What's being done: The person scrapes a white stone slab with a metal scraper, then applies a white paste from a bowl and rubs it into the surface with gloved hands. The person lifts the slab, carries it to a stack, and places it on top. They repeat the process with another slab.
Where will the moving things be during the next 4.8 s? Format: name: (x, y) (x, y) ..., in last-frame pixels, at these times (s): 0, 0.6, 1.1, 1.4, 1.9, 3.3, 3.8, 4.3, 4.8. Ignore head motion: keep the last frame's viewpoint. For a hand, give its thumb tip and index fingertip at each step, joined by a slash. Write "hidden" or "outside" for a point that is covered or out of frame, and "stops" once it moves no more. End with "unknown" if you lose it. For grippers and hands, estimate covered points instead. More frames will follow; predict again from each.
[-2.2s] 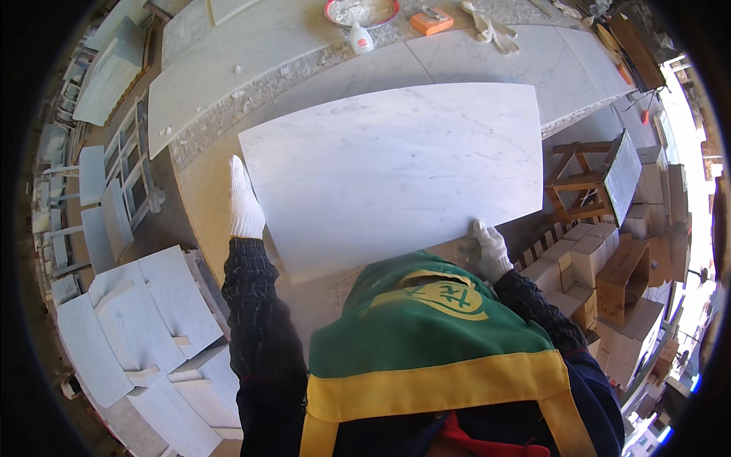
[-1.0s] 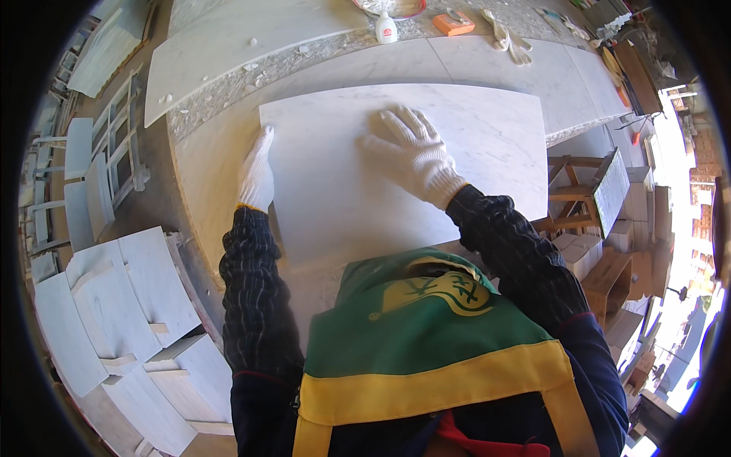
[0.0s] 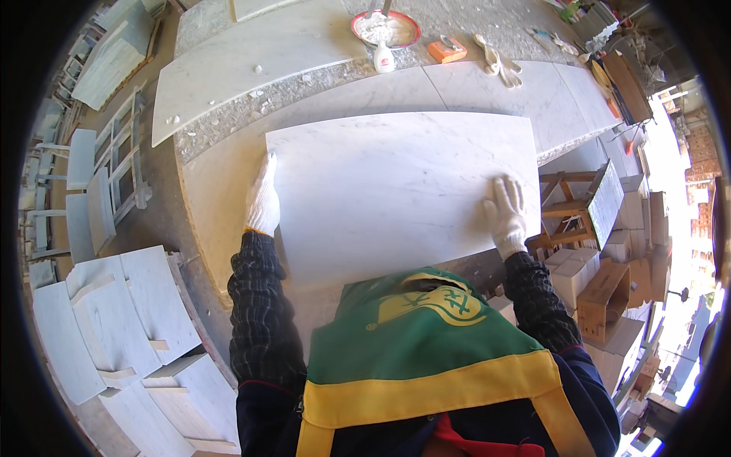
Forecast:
white marble slab: (402, 192) (409, 188) (392, 190) (397, 188) (351, 248) (233, 378) (241, 397) (244, 412) (229, 419)
left hand: (268, 157)/(274, 159) (246, 161)/(267, 159) (246, 151)/(245, 164) (248, 154)/(260, 153) (191, 341)/(200, 322) outside outside outside outside
right hand: (487, 202)/(499, 182) (522, 230)/(528, 223) (528, 222)/(513, 219) (497, 230)/(502, 220) (473, 235)/(477, 219) (155, 314)/(164, 325) (142, 353)/(153, 366) (166, 370)/(167, 369) (158, 390)/(159, 392)

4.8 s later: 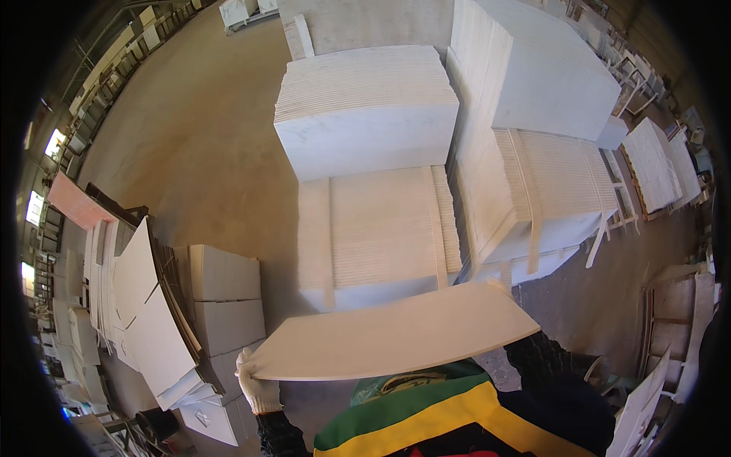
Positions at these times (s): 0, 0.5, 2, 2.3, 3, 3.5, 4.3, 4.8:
white marble slab: (388, 335) (387, 280) (374, 197) (374, 191) (372, 152) (376, 140) stops
left hand: (254, 363)/(249, 362) (262, 300)/(257, 296) (283, 217)/(284, 215) (285, 207)/(287, 206) (274, 147)/(272, 159) (350, 362)/(355, 360) (511, 307)/(509, 294) (538, 287)/(529, 283)
right hand: (489, 282)/(487, 285) (455, 240)/(449, 240) (448, 192)/(445, 191) (448, 185)/(447, 185) (416, 144)/(413, 140) (461, 359)/(464, 354) (548, 350)/(546, 345) (614, 319)/(608, 317)

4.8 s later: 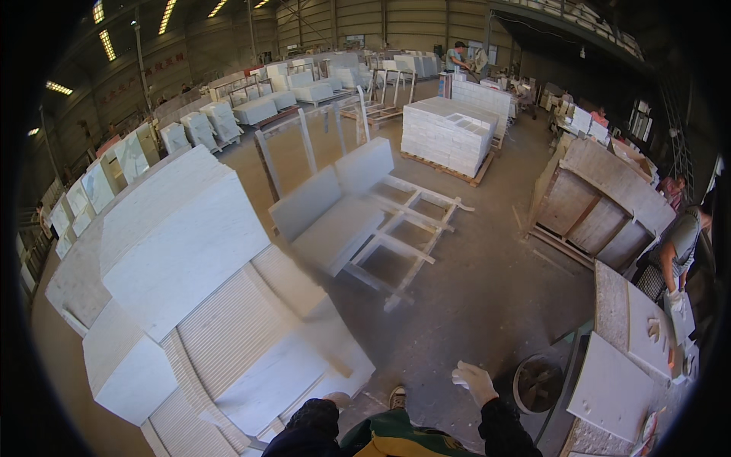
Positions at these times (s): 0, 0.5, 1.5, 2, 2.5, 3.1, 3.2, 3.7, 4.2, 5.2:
white marble slab: (367, 168) (367, 168) (367, 168) (367, 168) (367, 168) (370, 169) (370, 168) (371, 167) (373, 168) (411, 178)
left hand: (353, 403)/(349, 401) (421, 341)/(427, 340) (425, 244)/(427, 245) (398, 238)/(398, 242) (394, 223)/(394, 226) (336, 184)/(329, 197) (334, 184)/(328, 197) (339, 183)/(335, 191) (342, 183)/(336, 193) (381, 196)/(384, 196)
right hand: (460, 370)/(458, 367) (493, 389)/(495, 387) (501, 228)/(500, 226) (476, 212)/(476, 214) (420, 171)/(423, 175) (384, 149)/(385, 152) (385, 148)/(386, 151) (385, 149)/(388, 151) (388, 152)/(390, 152) (433, 145)/(432, 147)

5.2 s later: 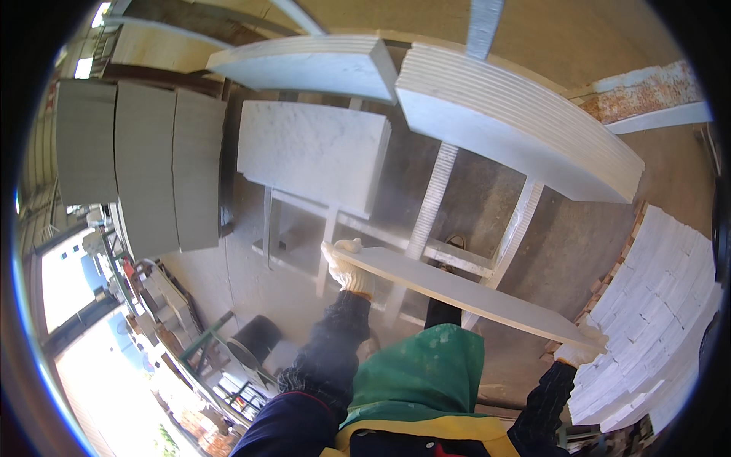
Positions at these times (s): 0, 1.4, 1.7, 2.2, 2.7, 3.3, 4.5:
white marble slab: (457, 292) (217, 362) (189, 350) (158, 324) (142, 300) (140, 306) (168, 348)
left hand: (322, 242)/(349, 241) (274, 432)/(268, 426) (259, 428)/(252, 415) (217, 383)/(209, 374) (183, 346)/(182, 338) (174, 337)/(168, 327) (163, 348)/(168, 346)
right hand: (602, 336)/(597, 331) (142, 308)/(155, 320) (123, 303)/(133, 310) (108, 289)/(112, 288) (102, 267)/(108, 268) (114, 293)/(119, 294) (165, 365)/(169, 365)

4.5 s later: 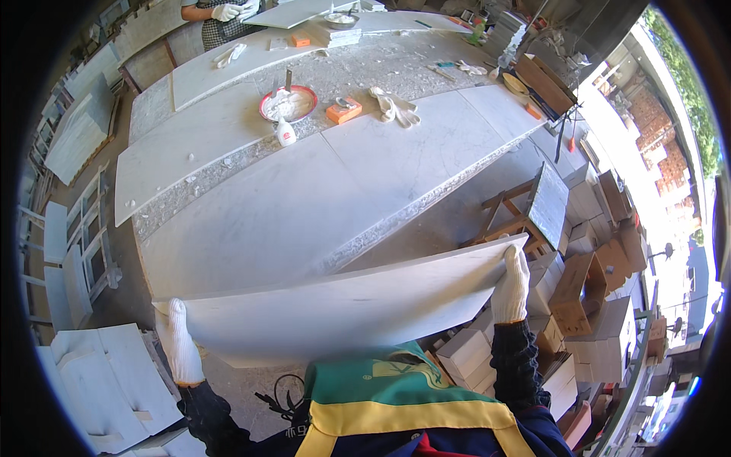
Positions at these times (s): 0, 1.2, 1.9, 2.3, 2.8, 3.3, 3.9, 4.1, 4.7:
white marble slab: (348, 308) (326, 229) (328, 229) (331, 228) (328, 224) (321, 226) (307, 221) stops
left hand: (174, 303)/(170, 294) (180, 239)/(183, 245) (215, 298)/(196, 295) (232, 367)/(220, 371) (263, 323)/(270, 322) (270, 313)/(285, 319) (290, 270)/(280, 260) (292, 250)/(279, 240) (289, 255)/(276, 242)
right hand: (514, 249)/(501, 244) (401, 225)/(394, 203) (398, 220)/(393, 205) (456, 217)/(457, 206) (422, 226)/(419, 238) (422, 219)/(418, 232) (444, 180)/(442, 182) (402, 137)/(407, 123) (377, 104)/(387, 98)

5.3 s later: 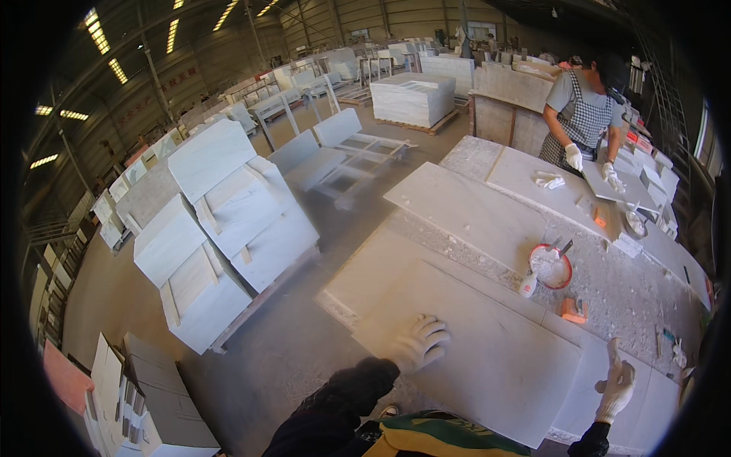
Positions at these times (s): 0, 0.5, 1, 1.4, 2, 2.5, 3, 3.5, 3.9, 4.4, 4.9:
loose white glove rag: (613, 366) (521, 411) (562, 358) (565, 348) (469, 297) (416, 278) (550, 387) (388, 309) (457, 365) outside (524, 394)
left hand: (441, 350)/(446, 335) (432, 348)/(439, 333) (432, 350)/(439, 336) (437, 353)/(442, 337) (440, 351)/(441, 340) (436, 353)/(435, 343) (401, 339)/(402, 337) (315, 325)/(322, 322) (365, 315)/(369, 310) (393, 327)/(395, 315) (392, 325)/(394, 315)
right hand: (616, 367)/(619, 367) (499, 428)/(520, 409) (542, 368)/(564, 355) (553, 352)/(572, 342) (456, 313)/(475, 291) (407, 291)/(417, 272) (543, 389)/(566, 381) (371, 326)/(381, 302) (439, 381)/(456, 359) outside (517, 396)/(527, 375)

